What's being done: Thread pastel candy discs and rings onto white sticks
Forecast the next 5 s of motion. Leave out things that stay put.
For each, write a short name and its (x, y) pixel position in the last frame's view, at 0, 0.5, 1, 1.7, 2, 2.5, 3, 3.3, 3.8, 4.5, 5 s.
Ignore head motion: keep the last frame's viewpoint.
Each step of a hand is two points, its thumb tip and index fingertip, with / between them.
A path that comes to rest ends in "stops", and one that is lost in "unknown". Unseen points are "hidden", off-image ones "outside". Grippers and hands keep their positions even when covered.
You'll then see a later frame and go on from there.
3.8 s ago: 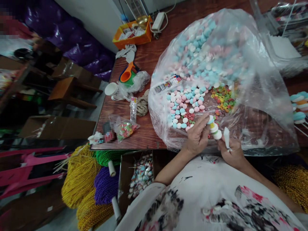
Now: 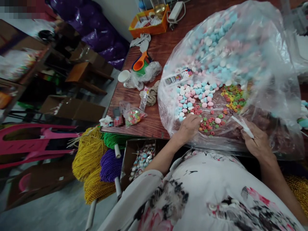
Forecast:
bunch of white sticks: (245, 128) (260, 130) (278, 133) (270, 126) (259, 130) (242, 133) (238, 133) (249, 135) (242, 131) (244, 134) (248, 135)
white skewer stick: hidden hidden (257, 118) (249, 115) (240, 120) (225, 128) stops
white candy disc: (201, 120) (202, 115) (203, 110) (223, 113) (219, 115) (208, 114) (213, 118) (212, 115) (216, 114) (219, 112) (220, 116)
left hand: (198, 122)/(202, 121) (199, 123)/(202, 122) (205, 112)/(206, 109) (223, 115)/(223, 115) (223, 116)/(221, 112) (212, 119)/(209, 109) (214, 122)/(214, 117) (209, 122)/(214, 120) (217, 118)/(217, 111) (220, 116)/(221, 111) (221, 120)/(224, 116)

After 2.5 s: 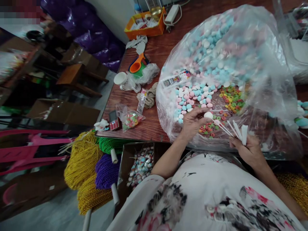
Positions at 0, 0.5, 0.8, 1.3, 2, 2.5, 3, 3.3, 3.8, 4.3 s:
bunch of white sticks: (242, 133) (238, 133) (249, 136) (242, 132) (244, 135) (248, 136) (266, 131) (286, 130) (256, 130) (256, 132)
white skewer stick: (225, 129) (224, 130) (225, 130) (224, 128) (223, 128) (224, 130) (241, 128) (261, 119) (240, 124) (240, 126)
white candy disc: (208, 116) (213, 119) (213, 116) (216, 115) (219, 114) (220, 118) (242, 118) (261, 113) (236, 117) (236, 119)
left hand: (212, 121)/(209, 111) (214, 124)/(214, 119) (210, 123)/(215, 121) (217, 119)/(217, 112) (220, 117)/(221, 112) (221, 121)/(224, 117) (239, 125)/(246, 115) (230, 102)/(236, 101) (212, 110)/(218, 108) (213, 112)/(217, 113)
right hand: (230, 138)/(232, 145) (230, 138)/(233, 146) (231, 138)/(230, 143) (225, 135)/(225, 140) (227, 138)/(226, 145) (228, 139)/(226, 143) (242, 133)/(242, 135) (258, 130)/(257, 133) (242, 134)/(242, 140) (241, 135)/(242, 142)

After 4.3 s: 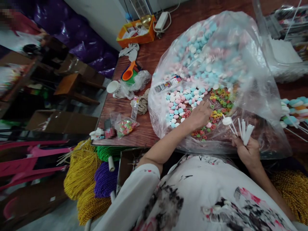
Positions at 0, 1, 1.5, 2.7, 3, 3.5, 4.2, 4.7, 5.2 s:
bunch of white sticks: (246, 133) (230, 133) (227, 135) (232, 144) (231, 143) (238, 132) (235, 139) (229, 141) (223, 141)
white skewer stick: (231, 128) (218, 130) (217, 131) (218, 133) (221, 137) (225, 125) (222, 128) (214, 131) (213, 132)
white candy disc: (227, 121) (213, 126) (212, 127) (216, 131) (223, 138) (230, 131) (228, 133) (218, 136) (217, 136)
yellow candy ring: hidden (207, 122) (205, 121) (208, 130) (216, 137) (227, 128) (224, 131) (214, 133) (213, 133)
pink and blue candy disc: hidden hidden hidden hidden hidden hidden (185, 112) (198, 118) (200, 119)
left hand: (204, 115)/(209, 115) (206, 124)/(208, 124) (206, 126)/(202, 121) (208, 131)/(209, 129) (218, 143)/(220, 138) (181, 113)/(183, 111) (187, 112)/(188, 110) (201, 122)/(197, 116) (204, 124)/(200, 120)
right hand: (232, 137)/(234, 143) (223, 138)/(225, 145) (222, 140)/(223, 146) (230, 148)/(222, 143) (227, 147)/(222, 145) (230, 137)/(232, 140) (231, 142)/(228, 140) (223, 144)/(219, 144) (223, 145)/(219, 146)

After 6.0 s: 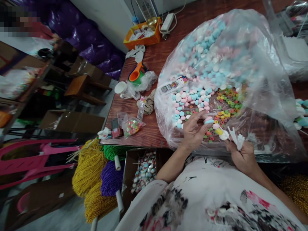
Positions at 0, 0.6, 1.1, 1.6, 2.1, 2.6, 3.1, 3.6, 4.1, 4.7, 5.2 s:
bunch of white sticks: (238, 139) (239, 141) (254, 137) (268, 133) (242, 133) (240, 139) (241, 136) (240, 137) (256, 134) (266, 131) (270, 136)
white skewer stick: (220, 132) (224, 135) (236, 129) (248, 123) (229, 124) (225, 128) (227, 129) (227, 128) (233, 125) (245, 124) (247, 126)
white candy disc: (224, 135) (225, 137) (238, 132) (250, 128) (234, 129) (232, 133) (232, 133) (232, 131) (238, 129) (247, 129) (249, 131)
yellow candy ring: (219, 132) (222, 133) (236, 129) (249, 126) (231, 127) (229, 132) (229, 132) (230, 131) (236, 127) (246, 127) (248, 129)
pink and blue candy disc: (208, 121) (221, 125) (236, 123) (247, 121) (228, 123) (225, 128) (226, 129) (227, 127) (233, 123) (244, 122) (246, 124)
orange candy ring: hidden hidden hidden hidden (217, 115) (215, 120) (220, 125) (219, 121) (231, 121) (242, 119) (244, 120)
left hand: (211, 124)/(209, 114) (218, 132)/(224, 121) (209, 107)/(214, 105) (218, 102)/(221, 104) (218, 116)/(215, 112) (214, 119)/(214, 117) (219, 123)/(218, 120) (220, 122)/(214, 119) (232, 121)/(227, 102) (217, 128)/(218, 127) (212, 130)/(218, 127)

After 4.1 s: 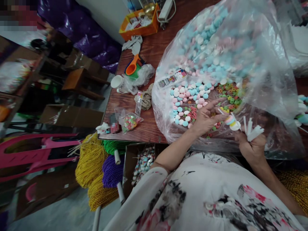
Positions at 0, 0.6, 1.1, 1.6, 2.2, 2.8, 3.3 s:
bunch of white sticks: (253, 132) (264, 128) (267, 133) (268, 134) (267, 134) (238, 136) (234, 140)
white skewer stick: (231, 121) (243, 120) (245, 123) (246, 123) (245, 123) (220, 127) (219, 129)
white candy disc: (235, 126) (245, 126) (247, 128) (247, 128) (246, 128) (225, 132) (224, 133)
yellow candy ring: (233, 124) (244, 123) (246, 126) (246, 126) (245, 126) (222, 130) (221, 132)
pink and blue candy disc: (231, 120) (242, 119) (244, 121) (245, 121) (244, 121) (219, 125) (217, 127)
orange candy ring: (228, 117) (241, 115) (243, 117) (244, 117) (243, 117) (215, 123) (214, 125)
blue and pink candy disc: hidden hidden hidden hidden hidden (199, 111) (205, 115)
left hand: (229, 118)/(225, 98) (214, 125)/(215, 124) (209, 126)/(215, 123) (175, 99)/(178, 100) (192, 100)/(198, 99) (201, 115)/(199, 107) (209, 121)/(203, 113)
right hand: (235, 132)/(236, 137) (243, 130)/(243, 135) (243, 132)/(242, 135) (243, 132)/(243, 136) (242, 132)/(242, 137) (230, 140)/(226, 143) (229, 141)/(225, 144)

